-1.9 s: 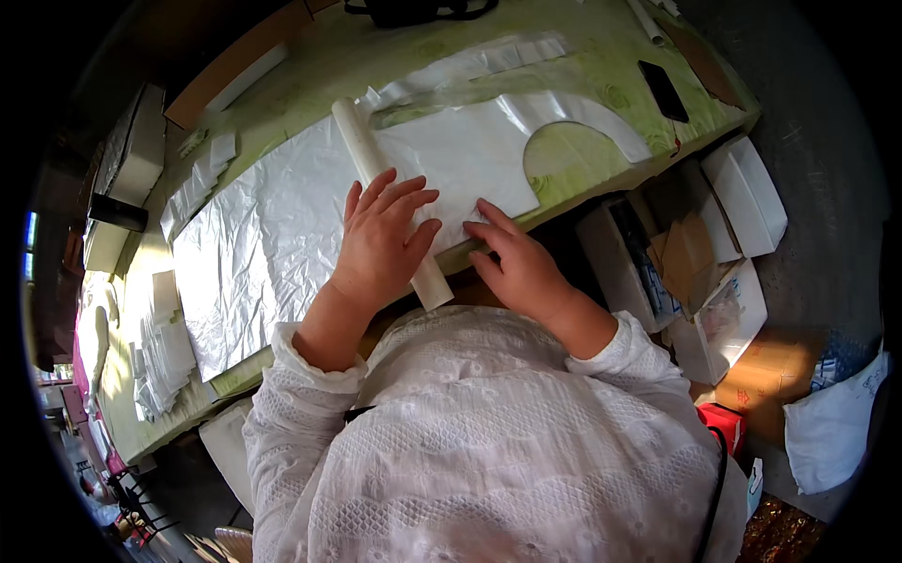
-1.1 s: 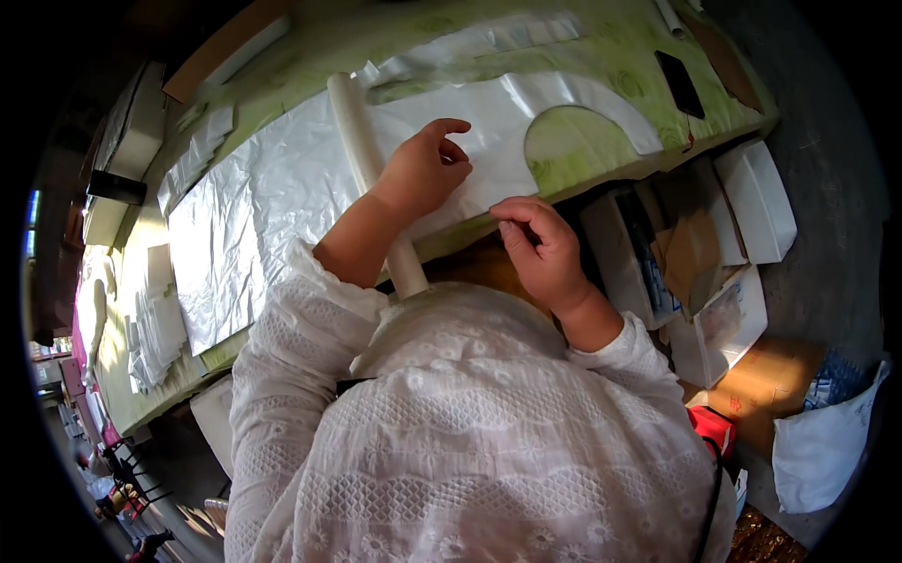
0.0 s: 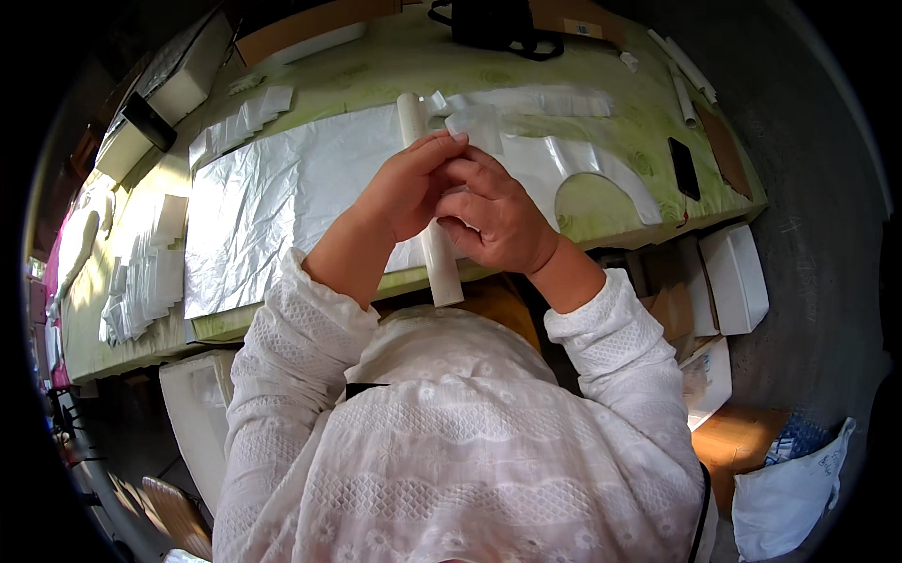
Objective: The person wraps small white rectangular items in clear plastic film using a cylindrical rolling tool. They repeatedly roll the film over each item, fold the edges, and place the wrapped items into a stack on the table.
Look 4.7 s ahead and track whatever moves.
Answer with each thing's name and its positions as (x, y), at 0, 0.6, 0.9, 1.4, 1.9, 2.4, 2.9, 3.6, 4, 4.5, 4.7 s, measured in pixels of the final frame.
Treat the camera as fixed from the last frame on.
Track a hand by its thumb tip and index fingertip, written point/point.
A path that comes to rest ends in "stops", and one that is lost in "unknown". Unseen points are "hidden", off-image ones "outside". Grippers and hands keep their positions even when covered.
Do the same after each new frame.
white rolling tube: (428, 200) (428, 200) (428, 200) (390, 201) (354, 214) (352, 214) (350, 216) (276, 229) (218, 227) (200, 229) (244, 220)
translucent white plastic bag: (458, 148) (358, 195) (355, 196) (355, 196) (341, 207) (341, 199) (331, 209) (253, 210) (221, 216) (204, 207) (242, 201)
left hand: (453, 139)/(465, 139) (277, 188)/(254, 162) (379, 228)/(376, 187) (385, 210)/(389, 180) (356, 229)/(366, 209) (353, 232)/(364, 211) (338, 221)/(337, 195) (265, 242)/(260, 234) (216, 248)/(204, 209) (208, 227)/(189, 202) (236, 190)/(225, 174)
right hand: (452, 216)/(445, 212) (481, 258)/(477, 251) (455, 273)/(449, 264) (380, 287)/(369, 271) (371, 163)/(376, 131) (583, 130)/(602, 108) (368, 226)/(346, 179) (361, 293)/(346, 287) (375, 304)/(363, 298) (374, 306)/(363, 300) (371, 305)/(358, 281)

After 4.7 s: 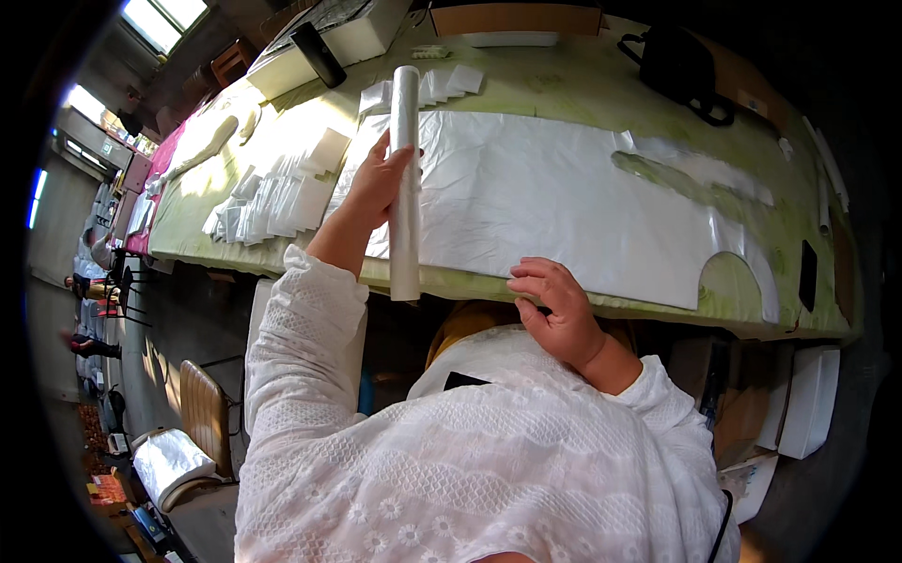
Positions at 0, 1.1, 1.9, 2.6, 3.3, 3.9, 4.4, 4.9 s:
white rolling tube: (404, 180) (552, 229) (652, 304) (602, 195) (617, 198) stops
translucent white plastic bag: (404, 162) (523, 165) (514, 189) (517, 237) (529, 258) (534, 240) (533, 213) (537, 214)
left hand: (407, 150)/(396, 130) (511, 122)/(500, 111) (510, 143)/(513, 133) (502, 318)/(510, 317) (521, 234)/(539, 200) (502, 293)/(528, 265) (515, 241)/(504, 190) (545, 275)/(549, 212)
right hand: (516, 306)/(514, 280) (599, 342)/(576, 303) (695, 401)/(689, 374) (650, 259)/(660, 225) (541, 284)/(526, 249) (545, 281)/(539, 273) (544, 226)/(551, 231) (546, 252)/(555, 228)

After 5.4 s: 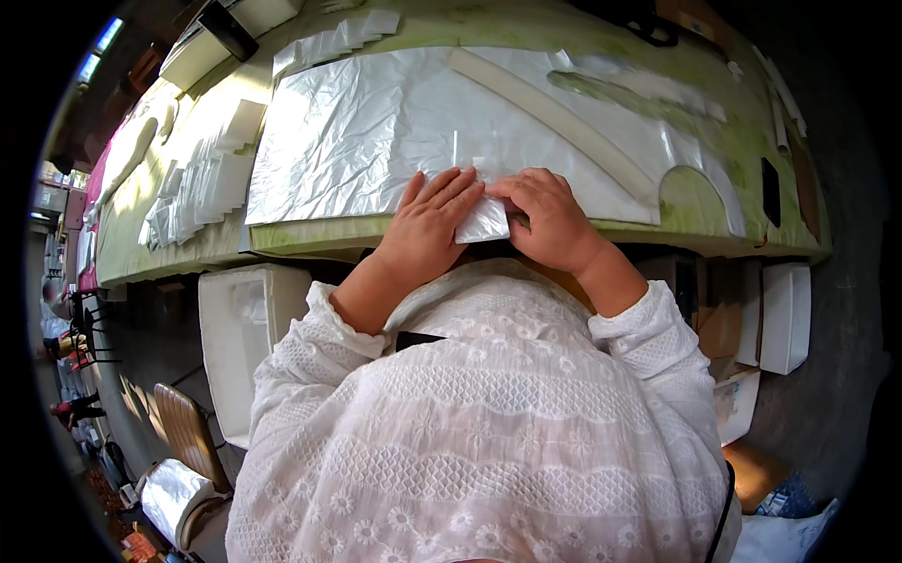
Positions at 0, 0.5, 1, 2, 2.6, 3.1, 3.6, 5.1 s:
white rolling tube: (561, 118) (561, 118) (561, 118) (561, 118) (561, 118) (540, 153) (494, 155) (494, 155)
translucent white plastic bag: (481, 190) (475, 162) (477, 164) (244, 175) (232, 192) hidden hidden hidden
translucent white plastic bag: (437, 124) (437, 124) (437, 124) (437, 124) (437, 124) (437, 124) (557, 139) (459, 130)
left hand: (463, 234)/(477, 185) (455, 167)/(444, 171) (480, 193)/(480, 147) (239, 178)/(238, 155) (236, 186)/(238, 175) (501, 169)/(514, 135) (618, 203)/(610, 186) (464, 149)/(471, 106)
right hand: (515, 214)/(497, 191) (494, 169)/(506, 178) (494, 165)/(493, 136) (487, 224)/(480, 208) (572, 174)/(572, 144) (548, 237)/(574, 188) (575, 253)/(573, 233) (604, 199)/(606, 170)

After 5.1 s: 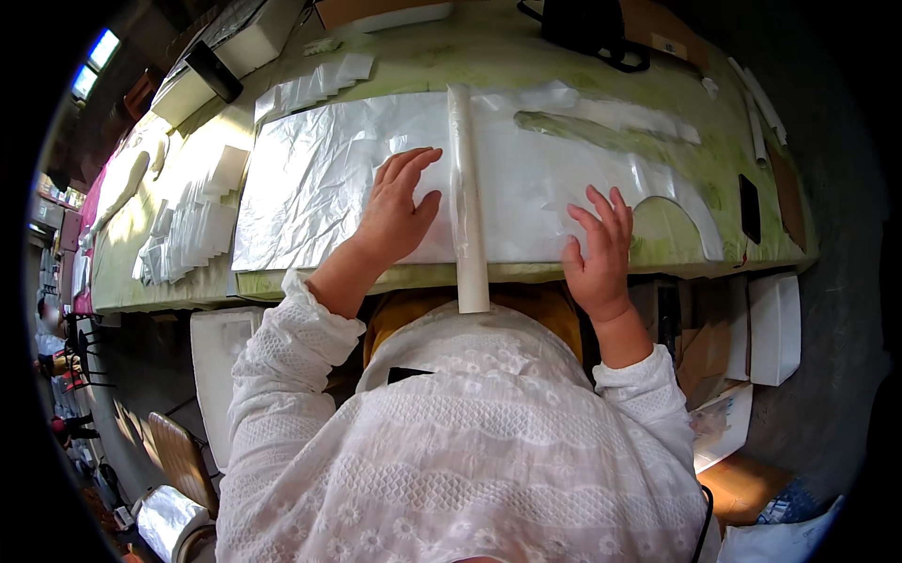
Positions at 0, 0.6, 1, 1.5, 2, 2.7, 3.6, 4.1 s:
white rolling tube: (467, 194) (456, 196) (417, 200) (422, 204) (406, 204) (305, 197) (253, 185) (419, 179)
translucent white plastic bag: (430, 176) (437, 180) (412, 186) (424, 188) (399, 180) (300, 172) (262, 164) (422, 150)
left hand: (433, 197)/(438, 154) (451, 212)/(457, 200) (407, 227)/(414, 200) (401, 226)/(408, 200) (375, 216)/(363, 198) (309, 216)/(303, 195) (269, 183)/(238, 154) (415, 149)/(378, 121)
right hand: (571, 239)/(572, 210) (449, 249)/(444, 232) (431, 160)/(433, 129) (593, 115)/(613, 94) (385, 220)/(365, 168) (424, 274)/(413, 267) (421, 281)/(410, 270) (424, 264)/(444, 217)

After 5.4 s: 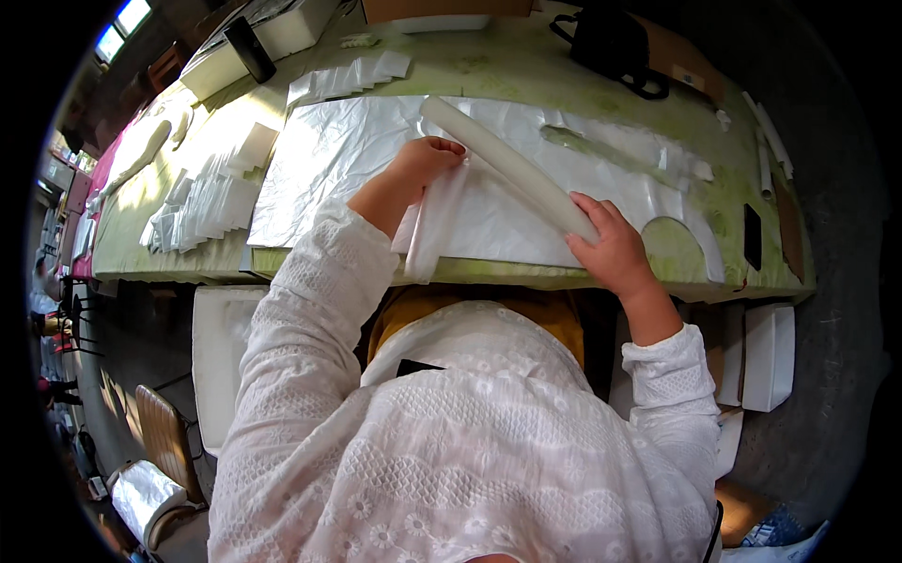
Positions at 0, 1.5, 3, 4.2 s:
white rolling tube: (514, 166) (538, 176) stops
translucent white plastic bag: (435, 218) (465, 192) (479, 224) (439, 295)
left hand: (457, 158)/(460, 155) (449, 237)/(438, 192) (454, 241)/(448, 237) (431, 288)/(438, 280)
right hand: (577, 241)/(577, 200) (477, 198)/(482, 206) (490, 243)/(502, 244) (463, 291)/(455, 259)

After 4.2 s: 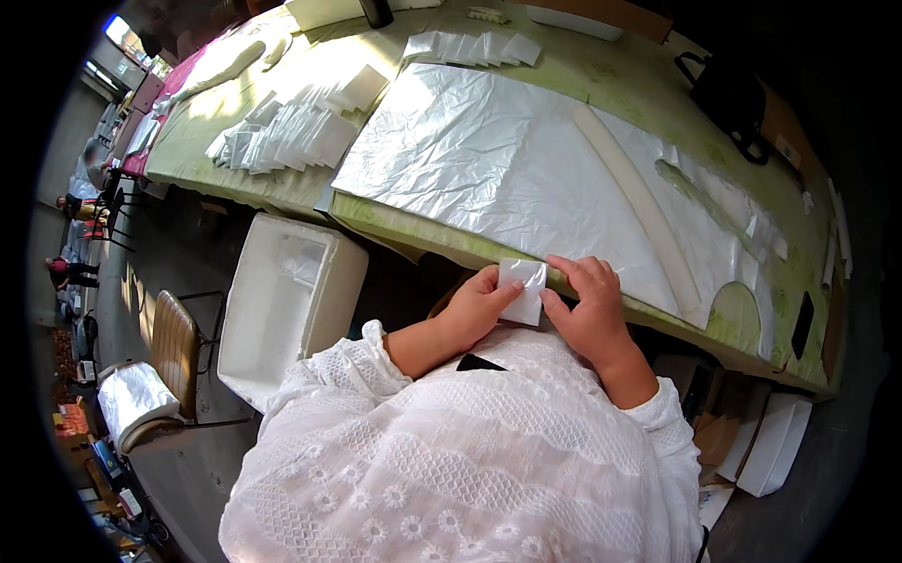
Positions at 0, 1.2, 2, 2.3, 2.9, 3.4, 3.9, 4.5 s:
white rolling tube: (645, 205) (634, 213) (623, 234) (627, 232) (598, 225) (562, 214) (546, 204) (486, 183)
translucent white plastic bag: (528, 169) (528, 169) (635, 213) (573, 184) (559, 187) (551, 186) (529, 175) (473, 145)
left hand: (515, 283)/(521, 276) (530, 156)/(544, 125) (646, 234)/(650, 204) (585, 159)/(578, 137) (566, 233)/(582, 197) (573, 224)/(580, 203) (541, 221)/(544, 180) (483, 195)/(483, 177)
right hand: (548, 295)/(552, 263) (637, 305)/(653, 266) (661, 279)/(689, 243) (606, 306)/(616, 271) (566, 318)/(566, 298) (595, 244)/(604, 220) (572, 172)/(588, 142) (545, 294)/(542, 281)

